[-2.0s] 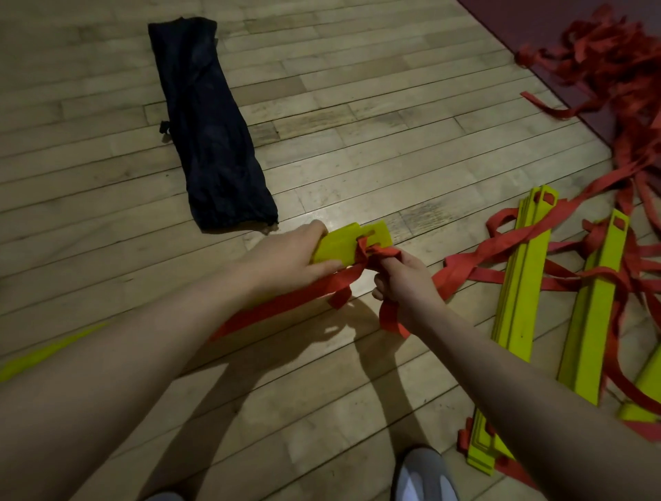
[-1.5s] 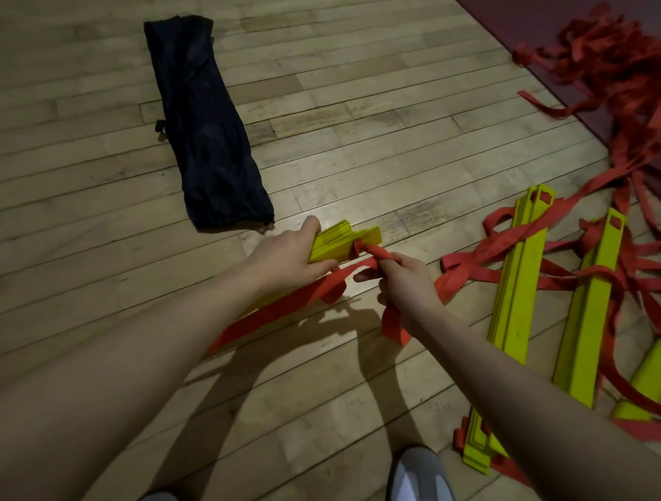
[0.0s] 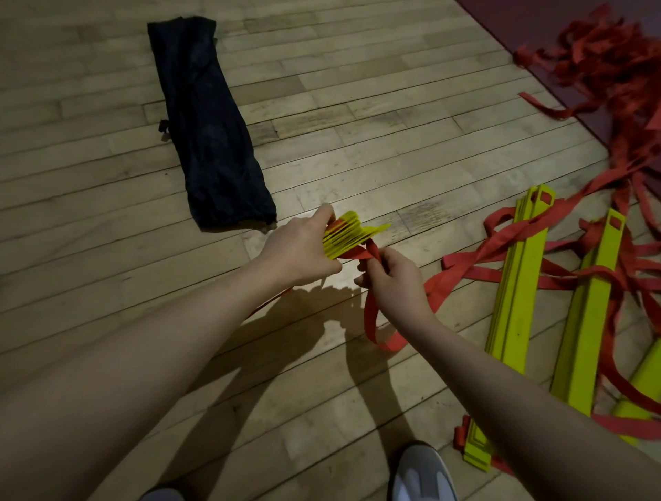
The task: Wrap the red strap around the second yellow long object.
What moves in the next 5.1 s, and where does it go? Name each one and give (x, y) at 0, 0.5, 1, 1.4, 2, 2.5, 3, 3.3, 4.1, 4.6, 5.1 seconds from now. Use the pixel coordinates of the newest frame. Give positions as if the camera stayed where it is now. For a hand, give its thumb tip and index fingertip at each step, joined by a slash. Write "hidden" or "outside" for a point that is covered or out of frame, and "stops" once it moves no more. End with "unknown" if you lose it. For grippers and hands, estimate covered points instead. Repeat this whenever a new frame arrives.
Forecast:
bundle of yellow ladder slats: (337, 240) (352, 250) (353, 262) (334, 263) (345, 258) (342, 267) (338, 266) (338, 266) (341, 279) (290, 304) (290, 290)
long red strap: (374, 256) (374, 271) (377, 281) (379, 279) (371, 265) (362, 249) (354, 260) (352, 258) (355, 258) (353, 250) (363, 245)
left hand: (339, 257)/(330, 220) (349, 267)/(339, 233) (358, 283)/(350, 234) (359, 280)/(340, 247) (350, 267)/(330, 232) (347, 283)/(324, 247) (327, 269)/(317, 241) (339, 285)/(322, 232) (340, 272)/(332, 253) (345, 272)/(327, 271) (353, 253)/(328, 248)
right hand: (372, 257)/(360, 263) (370, 262)/(366, 268) (366, 253)/(360, 273) (373, 254)/(367, 267) (364, 263)/(356, 274) (361, 246)/(357, 268) (347, 262)/(345, 278) (351, 250)/(349, 279) (352, 263)/(358, 276) (351, 257)/(361, 271) (355, 248)/(350, 267)

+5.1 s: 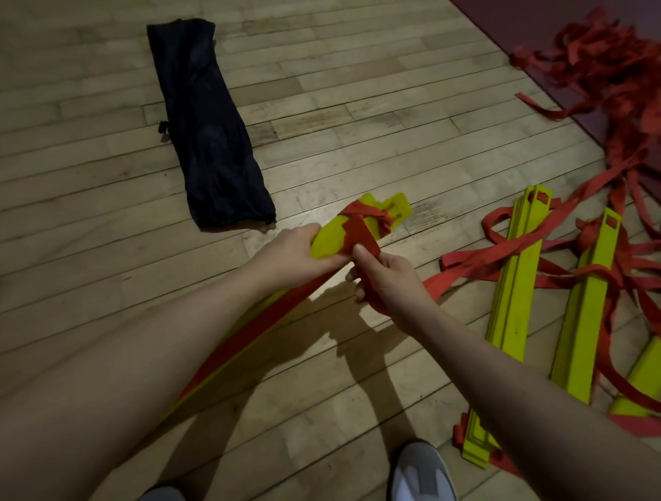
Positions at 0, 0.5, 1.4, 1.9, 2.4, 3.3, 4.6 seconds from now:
bundle of yellow ladder slats: (289, 289) (339, 256) (319, 257) (327, 278) (325, 262) (304, 255) (310, 279)
long red strap: (362, 244) (374, 260) (352, 280) (361, 269) (350, 274) (333, 284) (342, 291)
left hand: (351, 252)/(327, 248) (343, 269)/(321, 240) (314, 279)/(299, 241) (340, 298)/(319, 264) (324, 280)/(310, 237) (292, 281)/(288, 241) (306, 294)/(302, 255)
right hand: (354, 247)/(348, 266) (357, 264)/(349, 275) (346, 289)/(338, 292) (352, 270)/(345, 277) (343, 279)/(336, 283) (321, 300)/(323, 304) (335, 291)/(331, 317)

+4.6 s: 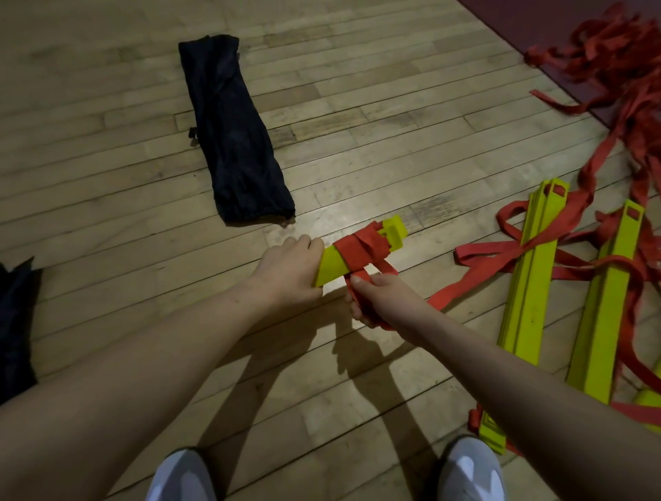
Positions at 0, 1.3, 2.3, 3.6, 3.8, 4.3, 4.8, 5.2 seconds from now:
bundle of yellow ladder slats: (327, 267) (235, 275) (226, 283) (260, 307) (263, 326) (242, 292) stops
long red strap: (357, 275) (349, 274) (344, 279) (350, 289) (363, 290) (350, 291) (346, 296) (345, 294)
left hand: (324, 280)/(320, 244) (312, 264)/(318, 235) (298, 257)/(305, 208) (328, 296)/(313, 265) (325, 317)/(320, 281) (298, 277)/(305, 248) (306, 295)/(300, 280) (309, 285)/(304, 261)
right hand: (351, 275)/(347, 299) (347, 301)/(347, 304) (341, 304)/(336, 310) (344, 305)/(346, 307) (351, 313)/(349, 313) (353, 316)/(351, 319) (346, 300)/(337, 317) (343, 304)/(334, 314)

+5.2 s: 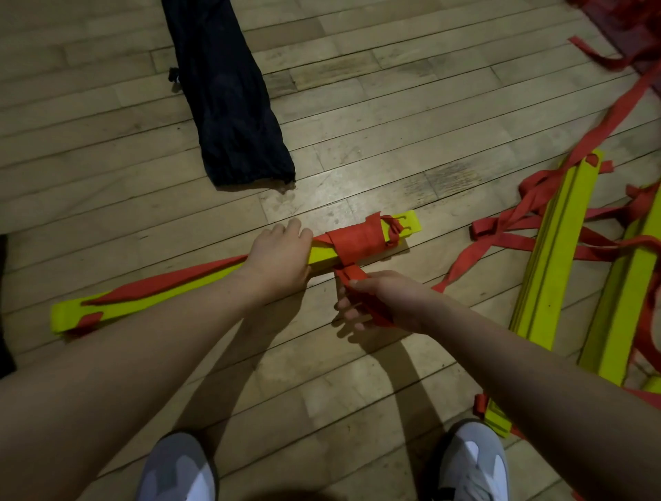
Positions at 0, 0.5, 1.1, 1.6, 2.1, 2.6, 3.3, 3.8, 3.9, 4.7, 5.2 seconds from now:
bundle of yellow ladder slats: (232, 269) (238, 277) (286, 259) (287, 267) (295, 239) (288, 283) (303, 251) (311, 267) (311, 269) (267, 326) (273, 309)
long red strap: (351, 273) (360, 257) (355, 237) (356, 235) (341, 260) (353, 255) (341, 255) (353, 244) (356, 243) (358, 250) (354, 233)
left hand: (310, 261)/(305, 233) (321, 279)/(313, 239) (314, 261)/(311, 221) (329, 265)/(309, 209) (305, 251)/(275, 209) (323, 284)/(306, 244) (317, 266)/(300, 212) (317, 280)/(304, 241) (327, 285)/(308, 243) (335, 298)/(324, 271) (331, 272)/(319, 244)
right hand: (348, 283)/(339, 294) (344, 270)/(347, 289) (343, 243)/(356, 285) (343, 243)/(343, 271) (337, 299)/(337, 301) (338, 286)/(341, 290) (328, 286)/(326, 289) (336, 264)/(341, 282) (344, 262)/(346, 281) (331, 270)/(354, 286) (344, 248)/(340, 274)

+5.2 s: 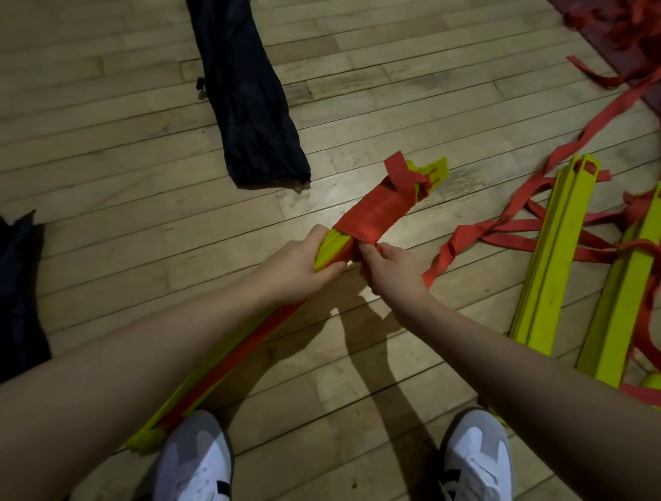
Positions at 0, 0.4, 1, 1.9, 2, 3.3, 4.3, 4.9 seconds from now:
bundle of yellow ladder slats: (291, 294) (312, 233) (316, 246) (319, 247) (320, 247) (333, 263) (319, 241) (322, 243)
long red strap: (368, 225) (346, 242) (353, 242) (355, 232) (355, 233) (375, 239) (353, 250) (351, 257)
left hand: (345, 261)/(335, 236) (315, 244)/(310, 209) (323, 262)/(306, 230) (327, 265)/(313, 227) (326, 266)/(313, 231) (351, 274)/(327, 248) (318, 254)/(311, 224) (327, 256)/(308, 222)
right hand: (359, 238)/(354, 263) (341, 269)/(342, 272) (344, 266)/(343, 271) (343, 249)/(339, 260) (346, 253)/(342, 264) (360, 248)/(361, 267) (349, 277)/(349, 284) (348, 287)/(347, 282)

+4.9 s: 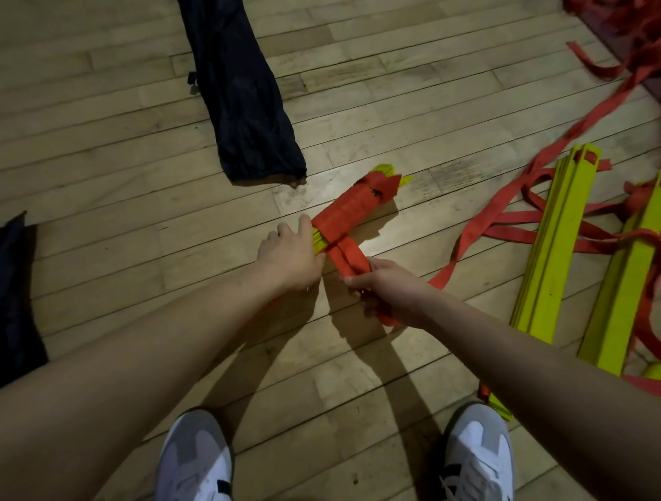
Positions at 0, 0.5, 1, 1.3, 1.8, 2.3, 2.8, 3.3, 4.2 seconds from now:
bundle of yellow ladder slats: (318, 240) (317, 247) (291, 248) (292, 272) (297, 279) (259, 253) (262, 283) (257, 258) (291, 265)
long red strap: (348, 253) (342, 264) (347, 249) (360, 259) (358, 274) (343, 253) (355, 268) (345, 257) (355, 270)
left hand: (324, 253)/(304, 218) (313, 263)/(300, 229) (315, 269)/(300, 242) (311, 294)/(315, 261) (310, 285)/(324, 237) (298, 249)/(301, 219) (312, 278)/(317, 248) (303, 252)/(300, 214) (306, 274)/(311, 243)
right hand: (345, 284)/(344, 279) (346, 294)/(346, 299) (345, 277)/(341, 275) (351, 281)/(348, 286) (357, 304)/(359, 315) (345, 280)/(335, 287) (348, 281)/(343, 301) (349, 278)/(347, 293) (361, 285)/(358, 294)

